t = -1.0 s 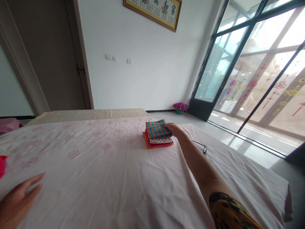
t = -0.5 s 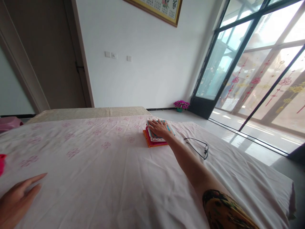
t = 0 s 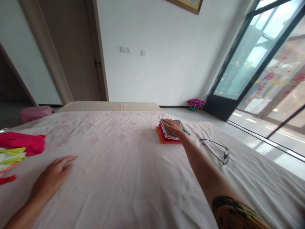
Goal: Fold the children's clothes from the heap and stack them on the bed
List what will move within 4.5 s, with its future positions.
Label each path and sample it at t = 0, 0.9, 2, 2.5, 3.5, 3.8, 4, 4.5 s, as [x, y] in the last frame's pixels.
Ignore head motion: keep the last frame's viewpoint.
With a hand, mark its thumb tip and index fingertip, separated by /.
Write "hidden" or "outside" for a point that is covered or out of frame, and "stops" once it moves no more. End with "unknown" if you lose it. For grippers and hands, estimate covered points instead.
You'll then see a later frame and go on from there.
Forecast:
pink butterfly-print T-shirt: hidden outside outside [4, 211] [30, 195] [26, 202] [24, 206] [36, 192]
left hand: [70, 164]/[77, 157] [41, 159]/[48, 147] [22, 123]/[38, 121] [63, 172]/[66, 159] [63, 172]/[62, 160] [57, 172]/[56, 160] [50, 173]/[49, 163] [72, 144]/[79, 140]
right hand: [166, 126]/[163, 121] [134, 157]/[134, 149] [135, 156]/[135, 148] [139, 155]/[136, 152] [139, 157]/[136, 153] [139, 157]/[136, 153] [139, 157]/[136, 153] [139, 153]/[136, 149]

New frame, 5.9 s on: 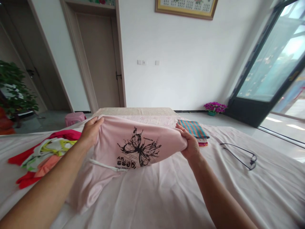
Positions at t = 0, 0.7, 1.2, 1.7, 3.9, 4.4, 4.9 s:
pink butterfly-print T-shirt: [133, 149] [136, 156] [141, 143] [142, 141] [131, 141] [131, 145] [132, 155]
left hand: [105, 118]/[106, 118] [124, 168]/[126, 154] [84, 140]/[89, 129] [114, 118]/[108, 110] [102, 144]/[101, 144] [100, 153]/[96, 145] unknown
right hand: [179, 133]/[176, 127] [150, 135]/[150, 139] [177, 121]/[174, 123] [160, 119]/[163, 116] [165, 158]/[159, 156] [174, 157]/[166, 159] [161, 144]/[157, 142]

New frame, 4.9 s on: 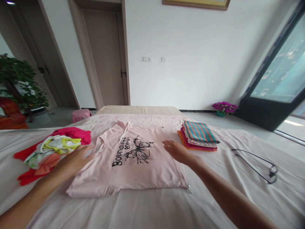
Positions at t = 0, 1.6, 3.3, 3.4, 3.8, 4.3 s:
pink butterfly-print T-shirt: [133, 158] [131, 157] hidden [131, 152] [132, 151] [129, 161]
right hand: [164, 148]/[161, 145] [156, 160]/[158, 149] [161, 160]/[160, 151] [160, 162]/[159, 154] [175, 180]/[168, 176] [172, 161]/[170, 162]

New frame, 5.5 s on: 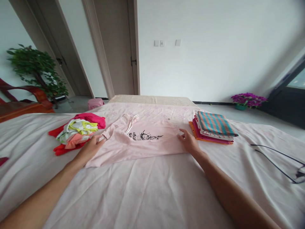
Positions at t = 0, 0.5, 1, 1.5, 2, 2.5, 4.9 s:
left hand: [106, 140]/[103, 136] [97, 157]/[99, 148] unknown
right hand: [179, 135]/[180, 130] [180, 142]/[180, 134] [172, 139]/[170, 137] [167, 143]/[166, 141] [166, 144]/[167, 145] [167, 144]/[167, 145] [180, 157]/[170, 155]

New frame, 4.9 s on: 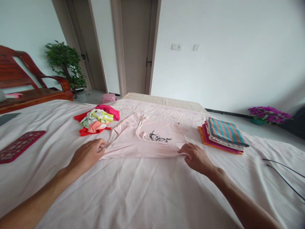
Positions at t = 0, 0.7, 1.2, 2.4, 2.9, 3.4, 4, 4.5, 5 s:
left hand: [106, 149]/[107, 147] [120, 144]/[124, 139] [112, 145]/[113, 140] [117, 156]/[127, 149] [133, 144]/[137, 137] [139, 126]/[137, 131] [151, 128]/[150, 128] [134, 119]/[131, 119] unknown
right hand: [187, 156]/[177, 153] [165, 158]/[160, 146] [146, 162]/[139, 152] [152, 157]/[150, 145] [168, 147]/[165, 137] [168, 145]/[165, 136] [169, 144]/[165, 135] [170, 142]/[166, 136] [178, 136]/[174, 131]

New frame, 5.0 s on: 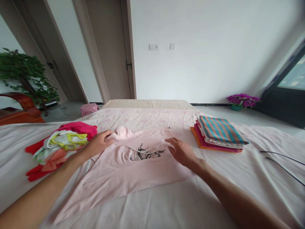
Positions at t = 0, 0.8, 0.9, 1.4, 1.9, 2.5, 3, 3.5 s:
pink butterfly-print T-shirt: [137, 161] [137, 164] [136, 168] [133, 173] [129, 173] stops
right hand: [171, 146]/[165, 141] [167, 128]/[163, 129] [172, 133]/[167, 134] [146, 160]/[141, 158] [124, 175]/[110, 178] [126, 191]/[116, 199] [134, 177]/[126, 176] [129, 164]/[123, 164]

